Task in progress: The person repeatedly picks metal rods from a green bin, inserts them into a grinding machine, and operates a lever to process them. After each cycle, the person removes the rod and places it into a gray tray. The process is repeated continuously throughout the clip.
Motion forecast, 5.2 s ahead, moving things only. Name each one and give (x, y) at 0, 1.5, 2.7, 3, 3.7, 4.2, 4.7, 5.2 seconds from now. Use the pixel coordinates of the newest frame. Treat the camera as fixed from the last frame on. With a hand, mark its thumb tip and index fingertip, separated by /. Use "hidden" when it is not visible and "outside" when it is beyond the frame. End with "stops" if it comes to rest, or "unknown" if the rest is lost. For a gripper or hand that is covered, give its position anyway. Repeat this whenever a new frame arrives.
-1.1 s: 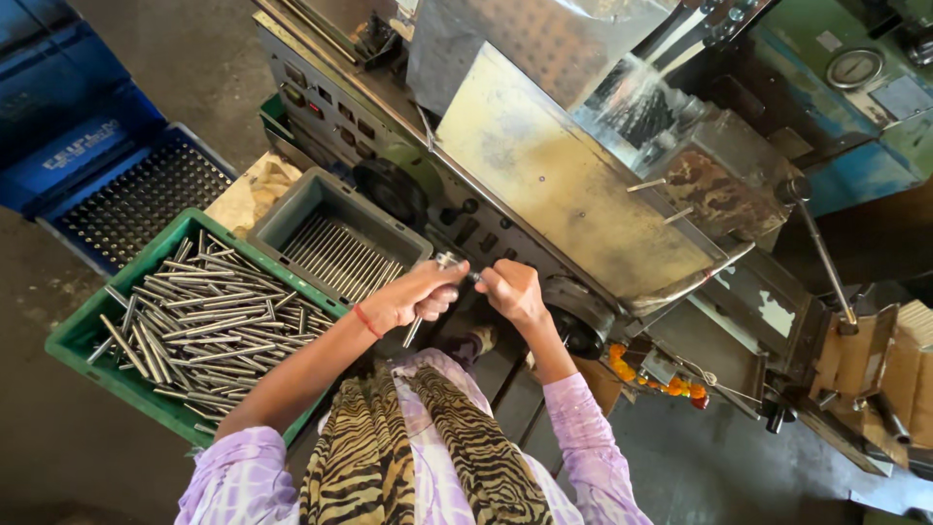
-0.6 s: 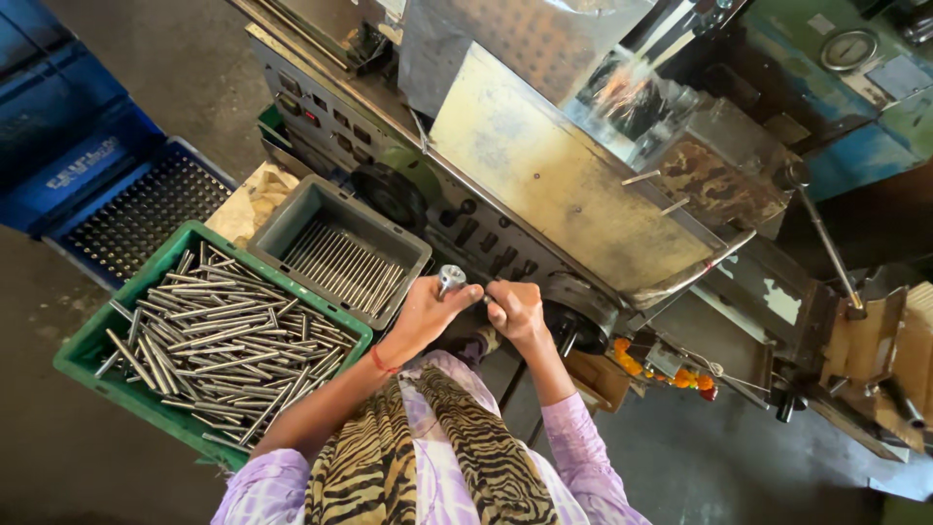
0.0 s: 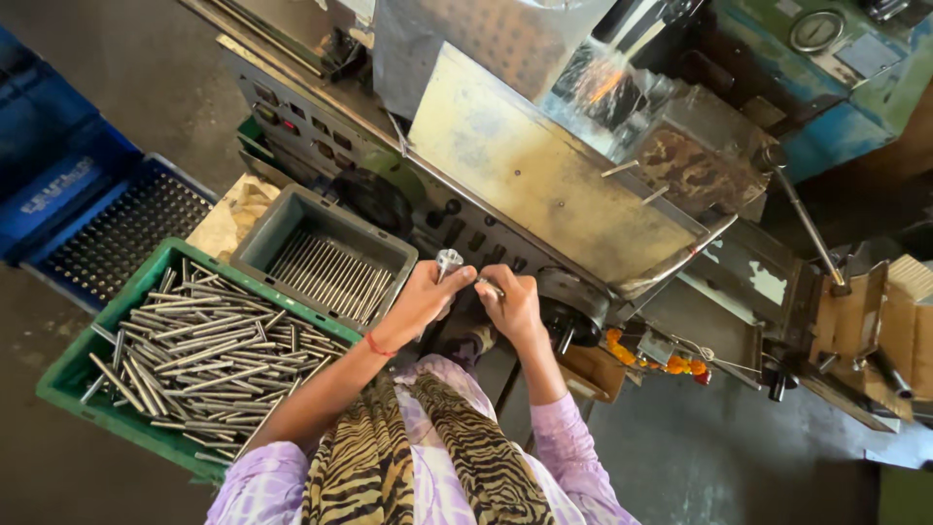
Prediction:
steel rod with clamp collar: (445, 271) (420, 284) (585, 115) (583, 117) (577, 117) (578, 109) (597, 96) (598, 81)
left hand: (467, 272)/(454, 294) (445, 248)/(425, 273) (609, 69)/(596, 66) (602, 67)/(592, 65) (590, 74)/(581, 64) (591, 70)/(584, 59) (608, 67)/(595, 60) (607, 66)/(589, 57)
right hand: (475, 285)/(485, 279) (582, 341)/(617, 341) (823, 245)/(823, 270) (829, 255)/(816, 281) (833, 260)/(816, 283) (828, 264)/(813, 285) (835, 262)/(821, 280) (835, 260)/(822, 279)

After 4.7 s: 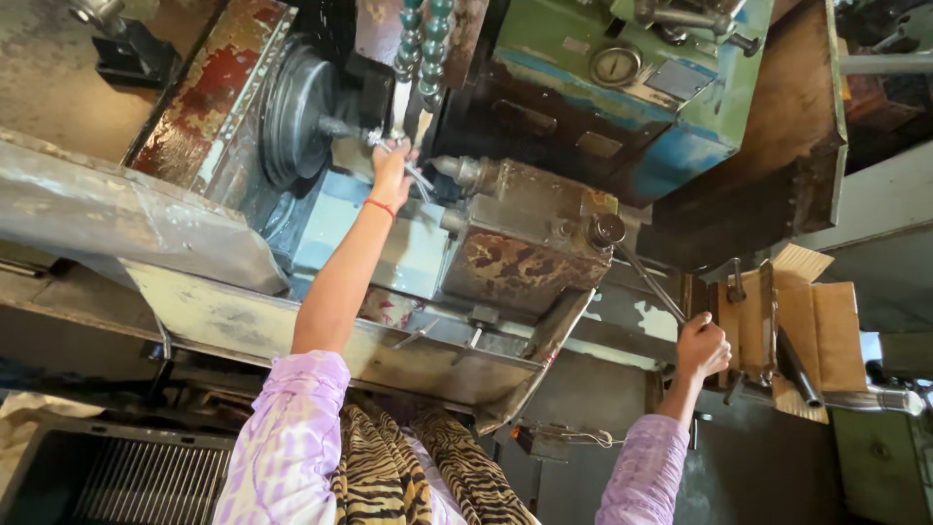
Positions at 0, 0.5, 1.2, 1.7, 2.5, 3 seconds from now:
steel rod with clamp collar: (413, 172) (408, 155) (396, 148) (393, 150) (393, 150) hidden
steel rod with clamp collar: (392, 149) (399, 158) (379, 159) (312, 219) (120, 489) outside
small metal hex key: hidden hidden hidden hidden (179, 459) (140, 489)
left hand: (411, 141)/(395, 134) (409, 141)/(388, 132) (378, 137)/(360, 141) (349, 215)/(337, 234) (164, 437)/(167, 468) (102, 504)/outside
right hand: (709, 307)/(702, 324) (708, 306)/(702, 324) (712, 326)/(705, 332) (570, 450)/(556, 448) (201, 446)/(198, 459) (152, 480)/(148, 487)

